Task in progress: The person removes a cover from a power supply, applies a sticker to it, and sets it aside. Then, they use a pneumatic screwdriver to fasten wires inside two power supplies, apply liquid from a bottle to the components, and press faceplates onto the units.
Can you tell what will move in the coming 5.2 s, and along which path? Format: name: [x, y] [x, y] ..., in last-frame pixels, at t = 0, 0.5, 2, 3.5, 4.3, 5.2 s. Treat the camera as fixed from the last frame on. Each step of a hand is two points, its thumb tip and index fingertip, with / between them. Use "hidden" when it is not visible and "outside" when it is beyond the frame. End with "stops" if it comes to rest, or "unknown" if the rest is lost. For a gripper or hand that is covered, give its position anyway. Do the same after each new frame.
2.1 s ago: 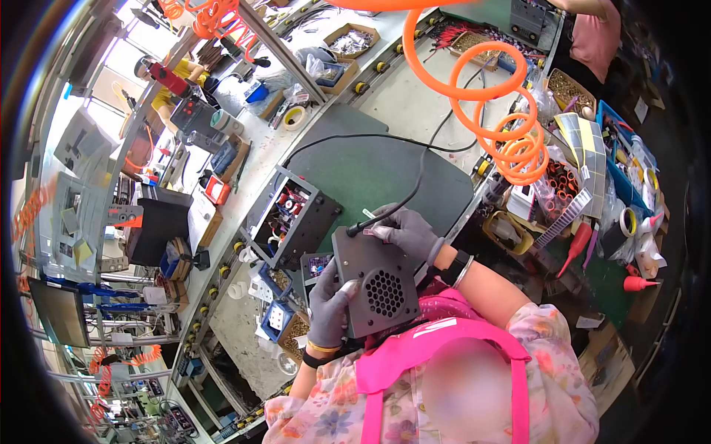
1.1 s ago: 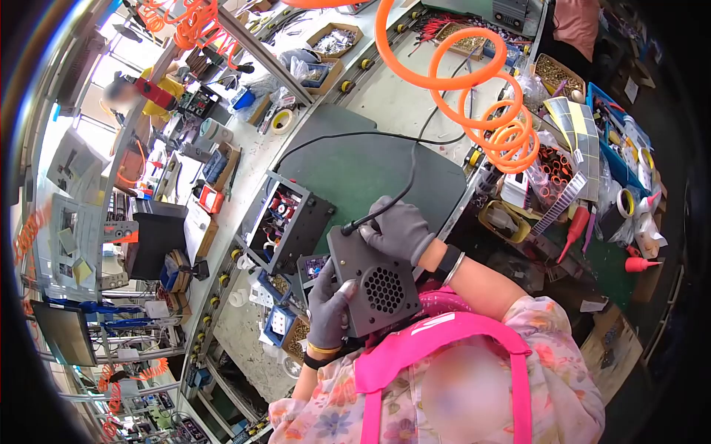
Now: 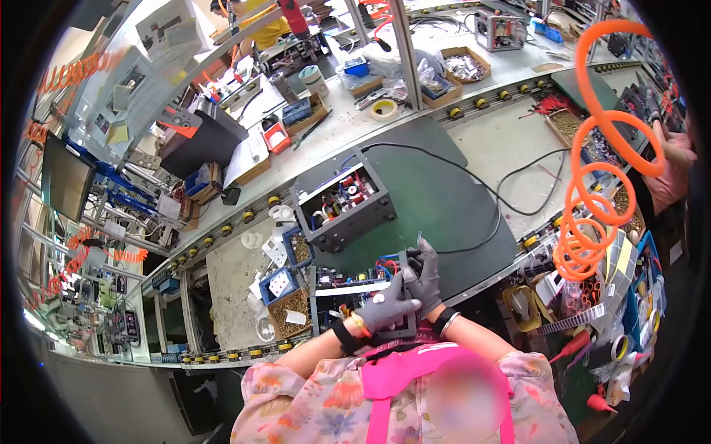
grey power supply with black cord: [342, 202] [340, 203] [329, 214] [335, 210] [325, 212] [318, 196]
small white sticker strip: [420, 238] [427, 217] hidden [343, 162] [328, 163] [301, 146]
round white sticker with red triangle: [379, 297] [357, 196] hidden hidden hidden hidden
left hand: [421, 303]/[410, 277] [384, 185]/[373, 178] [311, 207]/[314, 197] [316, 202]/[319, 192] [295, 206]/[299, 198] [295, 188]/[296, 181]
right hand: [404, 268]/[420, 243] [419, 242]/[432, 217] [344, 169]/[345, 158] [366, 190]/[370, 177] [351, 180]/[352, 164] [354, 206]/[360, 183]

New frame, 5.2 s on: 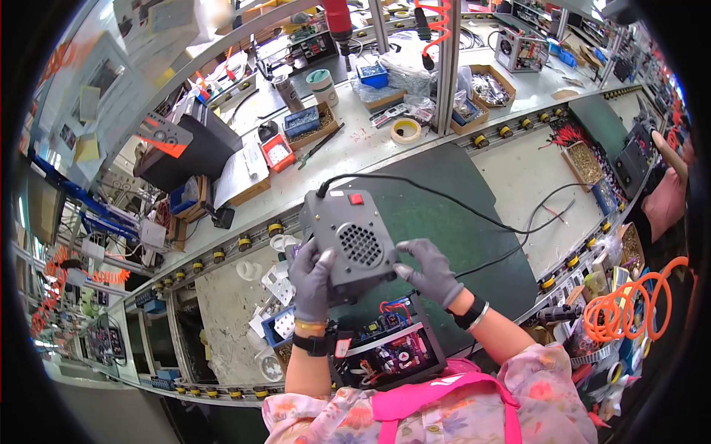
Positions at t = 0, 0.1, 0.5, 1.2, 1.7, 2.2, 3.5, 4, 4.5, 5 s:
grey power supply with black cord: [344, 244] [349, 242] [379, 255] [374, 249] stops
yellow-backed sheet of labels: hidden hidden hidden [624, 322] [624, 321] [556, 359] [477, 408] [476, 398] [444, 427] [461, 431]
rectangular silver label: hidden hidden hidden hidden hidden hidden hidden hidden [528, 329] [485, 365]
round white sticker with red triangle: hidden hidden hidden hidden [472, 400] [477, 386] [427, 419] [424, 411] [412, 398] [431, 400]
left hand: [331, 252]/[328, 238] [355, 251]/[347, 230] [439, 255]/[436, 240] [486, 349]/[491, 325] [507, 392]/[513, 372] [527, 388]/[523, 352] [473, 404]/[490, 377] [472, 398]/[485, 367] [469, 381]/[465, 367] [483, 394]/[483, 374]
right hand: [398, 269]/[404, 240] [403, 283]/[410, 251] [451, 320]/[451, 305] [608, 351]/[616, 351] [606, 348]/[612, 343] [503, 415]/[508, 407] [495, 391]/[491, 380] [491, 374]/[483, 368] [526, 326]/[525, 318] [495, 353]/[487, 348]

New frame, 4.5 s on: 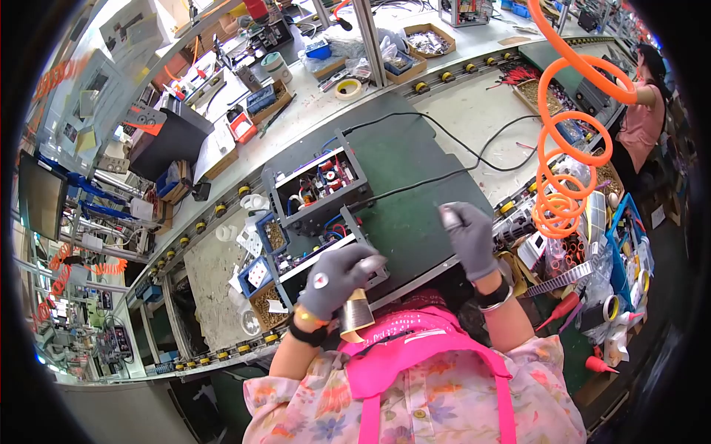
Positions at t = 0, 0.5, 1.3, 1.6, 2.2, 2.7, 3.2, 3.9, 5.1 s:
grey power supply with black cord: [320, 256] [320, 256] [345, 271] [344, 273] [345, 275] [346, 274] [345, 268] [384, 250] [367, 246]
yellow-backed sheet of labels: [355, 315] [361, 310] [359, 322] [360, 323] [361, 322] [364, 322] [370, 321] [394, 299] [420, 281]
rectangular silver label: [450, 219] [406, 258] [399, 236] [379, 243] [375, 240] [375, 241] [374, 239] hidden hidden
round white sticker with red triangle: [320, 281] [327, 272] hidden hidden hidden hidden hidden [369, 244] [354, 269]
left hand: [377, 263]/[377, 253] [380, 264]/[395, 259] [374, 278]/[374, 282] [373, 288]/[374, 288] [373, 291]/[373, 289] [376, 289]/[375, 290] [381, 287]/[379, 286] [418, 252]/[415, 258] [417, 275]/[435, 224]
right hand: [444, 214]/[444, 207] [413, 242]/[406, 240] [410, 234]/[410, 232] [392, 240]/[393, 239] [388, 236]/[387, 237] [387, 237]/[386, 237] [391, 243]/[401, 220] [446, 242]/[443, 230] [442, 273]/[434, 255]

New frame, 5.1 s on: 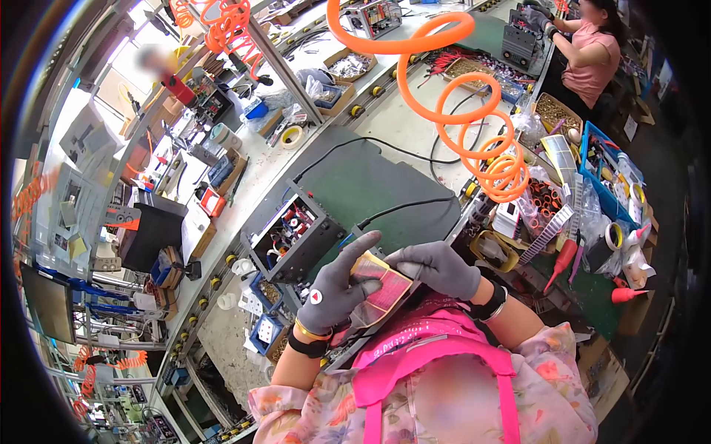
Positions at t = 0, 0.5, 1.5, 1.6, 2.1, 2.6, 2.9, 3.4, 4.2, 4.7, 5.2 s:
yellow-backed sheet of labels: [378, 289] [387, 297] [388, 293] [389, 292] [391, 317] [416, 295] [490, 265] [630, 195] [629, 217] hidden hidden
rectangular silver label: hidden hidden hidden [408, 268] [411, 236] [390, 209] [418, 215] [412, 267] [371, 292] [285, 264] [334, 171]
round white sticker with red triangle: [315, 296] [331, 301] [341, 299] [338, 298] [344, 287] [361, 286] hidden hidden hidden hidden [279, 242]
left hand: [376, 284]/[373, 235] [384, 290]/[394, 245] [387, 289]/[397, 250] [391, 288]/[394, 246] [392, 286]/[404, 262] [408, 259]/[404, 225] [440, 271]/[430, 235] [389, 287]/[406, 266] [324, 270]/[359, 257] [255, 237]/[280, 253] [303, 220]/[293, 219]
right hand: [400, 275]/[387, 262] [408, 281]/[397, 268] [414, 269]/[409, 261] [419, 262]/[414, 258] [434, 265]/[426, 250] [450, 294]/[428, 295] [483, 285]/[480, 276] [615, 215]/[631, 203] [420, 245]/[399, 216] [291, 241]/[287, 244] [335, 166]/[336, 168]

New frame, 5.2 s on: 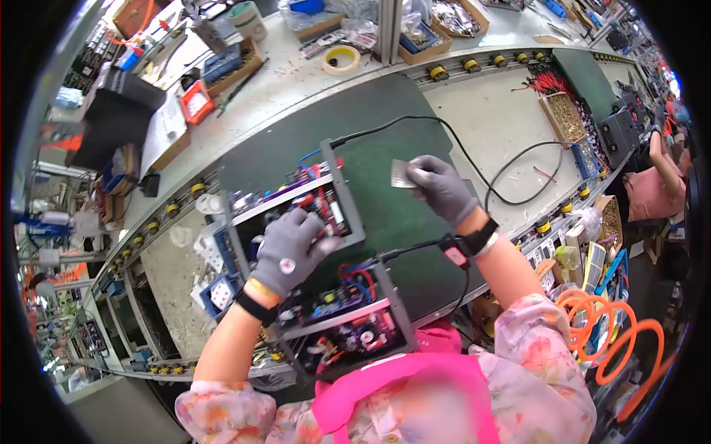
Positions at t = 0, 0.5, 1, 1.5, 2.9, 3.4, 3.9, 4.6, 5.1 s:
grey power supply with black cord: [347, 322] [347, 322] [347, 322] [347, 322] [347, 322] [347, 322] [347, 322] [338, 330] [326, 333]
grey power supply with black cord: [294, 213] [308, 216] [306, 218] [306, 217] [309, 216] [309, 207] [291, 209] stops
rectangular silver label: [405, 174] [353, 173] [342, 171] [341, 170] [341, 173] hidden hidden hidden hidden
round white sticker with red triangle: [287, 265] hidden hidden hidden hidden hidden [227, 281] [240, 355] [251, 395]
left hand: [335, 243]/[318, 233] [346, 239]/[323, 226] [343, 240]/[322, 227] [342, 238]/[324, 225] [339, 238]/[322, 226] [337, 235]/[323, 226] [285, 246]/[285, 224] [280, 355]/[299, 347] [273, 376]/[267, 367]
right hand: [412, 171]/[408, 170] [359, 166]/[355, 166] [350, 165]/[346, 165] [347, 164]/[345, 166] [341, 168]/[344, 157] [352, 186]/[347, 158] [369, 227]/[375, 210] [383, 328]/[367, 303] [390, 357]/[386, 341]

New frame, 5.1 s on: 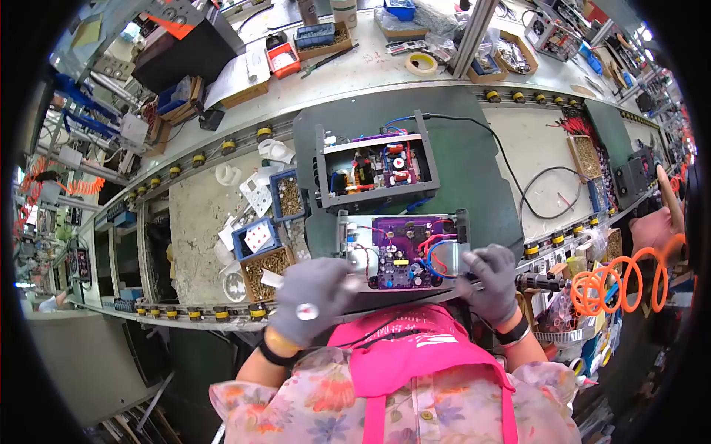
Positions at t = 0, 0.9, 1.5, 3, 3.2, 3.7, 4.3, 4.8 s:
round white sticker with red triangle: [307, 312] [373, 265] [410, 236] stops
round white sticker with red triangle: hidden [330, 281] hidden [337, 199] [350, 198] hidden hidden [385, 125]
left hand: [355, 279]/[348, 271] [394, 304]/[378, 290] [281, 202]/[288, 204] [387, 190]/[379, 192] [407, 213]/[416, 189] [406, 239]/[406, 234] [368, 252]/[369, 228] [311, 243]/[310, 239]
right hand: [462, 277]/[467, 253] [426, 234]/[423, 231] [431, 210]/[423, 195] [359, 193]/[340, 165] [362, 207]/[345, 191] [371, 189]/[364, 189] [388, 122]/[391, 124] [450, 205]/[460, 184]

